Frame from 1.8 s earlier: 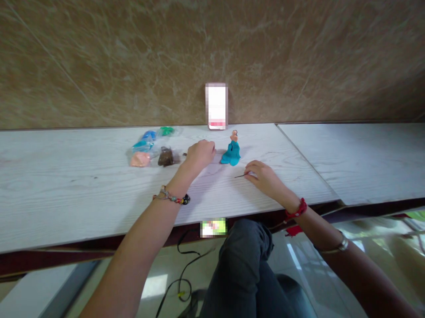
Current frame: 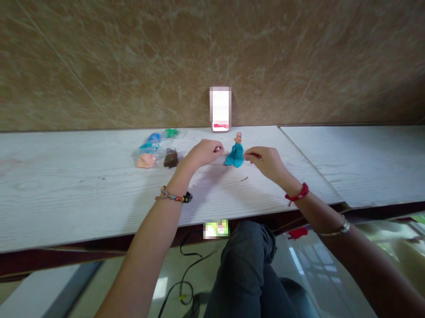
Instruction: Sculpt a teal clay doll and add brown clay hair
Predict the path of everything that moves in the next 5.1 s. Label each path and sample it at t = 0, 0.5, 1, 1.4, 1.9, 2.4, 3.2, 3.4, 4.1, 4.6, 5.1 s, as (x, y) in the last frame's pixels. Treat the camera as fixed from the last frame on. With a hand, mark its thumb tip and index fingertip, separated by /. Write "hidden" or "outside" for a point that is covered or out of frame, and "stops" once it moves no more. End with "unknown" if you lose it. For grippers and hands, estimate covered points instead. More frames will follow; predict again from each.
thin brown clay strand: (244, 179) (245, 179) (245, 179) (245, 179) (245, 180) (245, 179) (246, 182) (247, 182) (252, 152) (241, 134) (241, 133)
left hand: (221, 152)/(222, 155) (190, 146)/(190, 147) (202, 150)/(203, 152) (204, 152)/(203, 153) (203, 152)/(203, 154) (205, 152)/(203, 154) (205, 153)/(203, 154) (204, 152)/(203, 154) (209, 149)/(210, 150) (233, 126)/(236, 126) (236, 127)/(237, 130)
right hand: (246, 155)/(243, 159) (214, 155)/(208, 153) (253, 184)/(245, 177) (249, 179)/(245, 178) (250, 180)/(245, 177) (249, 185)/(243, 180) (252, 188)/(247, 181) (251, 183)/(244, 180) (252, 149)/(252, 153) (239, 134)/(246, 135) (238, 134)/(245, 136)

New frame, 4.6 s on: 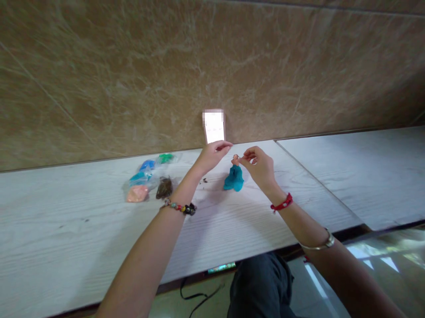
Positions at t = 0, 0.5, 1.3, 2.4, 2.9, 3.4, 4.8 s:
left hand: (229, 148)/(233, 148) (233, 150)/(235, 152) (235, 151)/(236, 155) (236, 153)/(237, 157) stops
right hand: (237, 157)/(245, 157) (236, 157)/(244, 159) (236, 157)/(244, 159) (235, 158)/(242, 161) (236, 157)/(238, 160) stops

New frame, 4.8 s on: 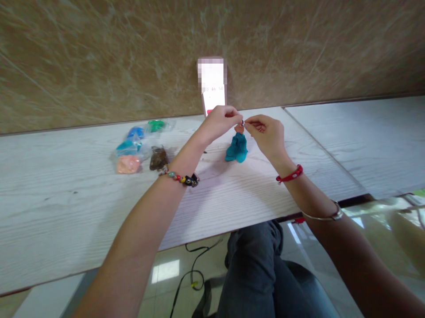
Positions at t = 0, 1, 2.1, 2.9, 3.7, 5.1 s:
right hand: (246, 123)/(243, 126) (247, 123)/(244, 126) (245, 125)/(243, 130) (248, 122)/(246, 128) (244, 126)/(244, 127) (238, 128)/(242, 128)

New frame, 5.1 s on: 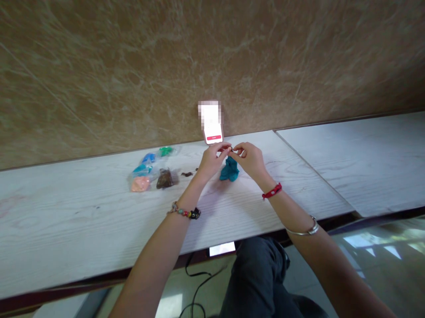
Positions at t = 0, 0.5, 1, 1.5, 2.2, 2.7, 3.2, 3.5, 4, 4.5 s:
left hand: (229, 150)/(232, 146) (230, 149)/(232, 147) (229, 149)/(232, 147) (230, 149)/(232, 147) (230, 149)/(232, 147) (221, 149)/(225, 144) (204, 169)/(204, 167) (201, 163)/(202, 161) (193, 169)/(195, 167) (207, 162)/(206, 165)
right hand: (229, 153)/(232, 152) (231, 151)/(232, 153) (236, 151)/(233, 152) (239, 153)/(234, 152) (235, 152)/(232, 155) (241, 149)/(235, 147) (230, 158)/(225, 156) (246, 149)/(242, 147) (223, 177)/(217, 180) (221, 172)/(216, 169)

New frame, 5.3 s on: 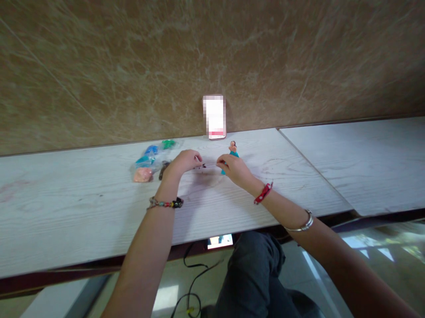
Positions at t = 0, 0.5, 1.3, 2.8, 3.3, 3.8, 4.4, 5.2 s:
short brown clay strand: (202, 164) (215, 168) (249, 177) hidden (254, 185) (247, 174) (245, 160) (241, 161)
left hand: (200, 165)/(202, 163) (205, 164)/(205, 164) (209, 161)/(209, 161) (209, 162)/(208, 163) (209, 161)/(209, 162) (214, 160)/(215, 161) (245, 160)/(245, 164) (235, 161)/(236, 161)
right hand: (218, 164)/(217, 167) (219, 168)/(214, 171) (251, 181)/(249, 182) (251, 191)/(243, 179) (257, 187)/(251, 177) (247, 174)/(247, 177) (246, 154)/(243, 158) (242, 162)/(241, 160)

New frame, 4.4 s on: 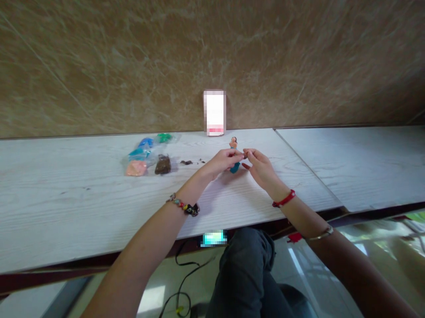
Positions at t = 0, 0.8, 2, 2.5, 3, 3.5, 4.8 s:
short brown clay strand: (245, 156) (241, 157) (241, 161) (245, 160) (246, 171) (246, 171) hidden
left hand: (246, 157)/(245, 161) (235, 158)/(236, 157) (237, 161)/(236, 160) (213, 157)/(212, 157) (205, 161)/(204, 160) (208, 160)/(206, 160) (209, 160)/(206, 159)
right hand: (247, 151)/(243, 155) (242, 159)/(241, 157) (244, 161)/(242, 163) (246, 158)/(244, 162) (249, 174)/(244, 172) (250, 178)/(243, 173) (249, 181)/(242, 175)

